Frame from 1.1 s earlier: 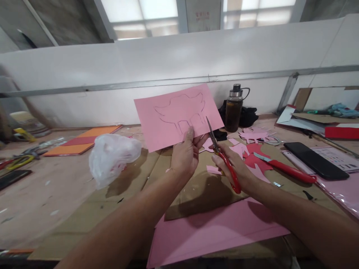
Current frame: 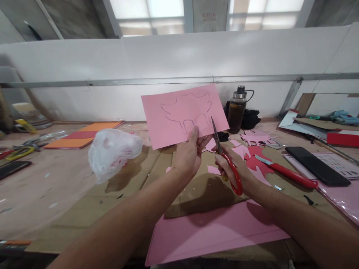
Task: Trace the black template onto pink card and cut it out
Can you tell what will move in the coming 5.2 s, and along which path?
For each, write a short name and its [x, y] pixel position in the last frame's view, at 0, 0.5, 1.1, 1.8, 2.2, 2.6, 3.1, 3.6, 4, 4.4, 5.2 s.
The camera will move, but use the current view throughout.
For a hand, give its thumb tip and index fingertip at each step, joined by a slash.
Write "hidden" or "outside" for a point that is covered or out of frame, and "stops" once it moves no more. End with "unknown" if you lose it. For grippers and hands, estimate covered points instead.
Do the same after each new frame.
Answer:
pink card with traced outline: [184, 115] [184, 115] [184, 114] [185, 115] [184, 115] [185, 116] [184, 115] [185, 115] [187, 118] stops
left hand: [198, 127]/[195, 121] [197, 127]/[196, 121] [196, 127]/[198, 124] [197, 127]/[197, 124] [197, 128]/[198, 124] [198, 129]/[199, 126] [197, 129]/[198, 124] [197, 129]/[199, 124] [200, 131]/[201, 130] [200, 131]/[201, 136] [202, 132]/[204, 136]

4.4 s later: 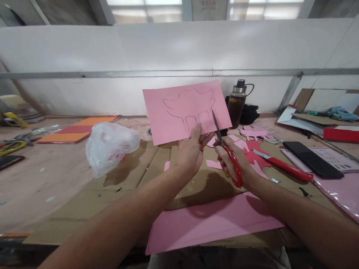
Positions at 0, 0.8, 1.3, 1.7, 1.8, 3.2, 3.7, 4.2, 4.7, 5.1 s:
pink card with traced outline: [186, 112] [188, 113] [191, 115] [191, 115] [191, 115] [195, 119] [199, 118] [197, 116] stops
left hand: [200, 125]/[200, 130] [201, 125]/[203, 129] [203, 126]/[207, 128] [205, 127]/[207, 130] [204, 127]/[207, 128] [208, 132]/[211, 135] [200, 128]/[202, 128] [202, 126]/[204, 126] [203, 129]/[205, 127] [208, 129]/[208, 131]
right hand: [215, 148]/[213, 147] [216, 145]/[215, 148] [217, 144]/[216, 148] [217, 144]/[216, 146] [218, 144]/[216, 147] [217, 146]/[219, 152] unknown

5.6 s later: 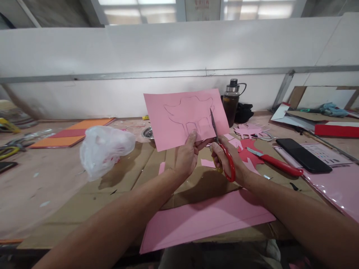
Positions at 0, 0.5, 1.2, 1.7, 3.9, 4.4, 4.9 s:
pink card with traced outline: [187, 119] [186, 118] [186, 119] [186, 119] [196, 131] stops
left hand: [198, 130]/[200, 133] [196, 130]/[200, 135] [201, 129]/[203, 134] [200, 129]/[203, 129] [195, 138]/[196, 133] [195, 140]/[195, 134] [194, 141]/[193, 136]
right hand: [210, 142]/[214, 150] [210, 144]/[214, 148] [211, 142]/[214, 149] [210, 140]/[216, 149] [218, 146]/[216, 152] unknown

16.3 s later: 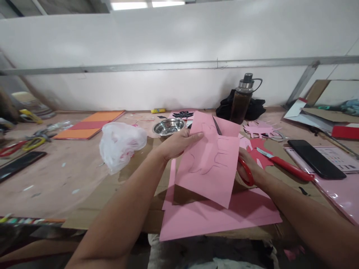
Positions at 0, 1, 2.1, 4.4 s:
pink card with traced outline: [209, 157] [210, 159] [210, 162] [215, 131]
red-handled scissors: [241, 161] [242, 165] [243, 167] [242, 148]
left hand: [206, 136]/[191, 146] [206, 138]/[196, 148] [208, 141]/[195, 150] [197, 132]/[197, 126]
right hand: [227, 156]/[223, 155] [230, 149]/[223, 156] [228, 151]/[224, 158] [231, 142]/[237, 152]

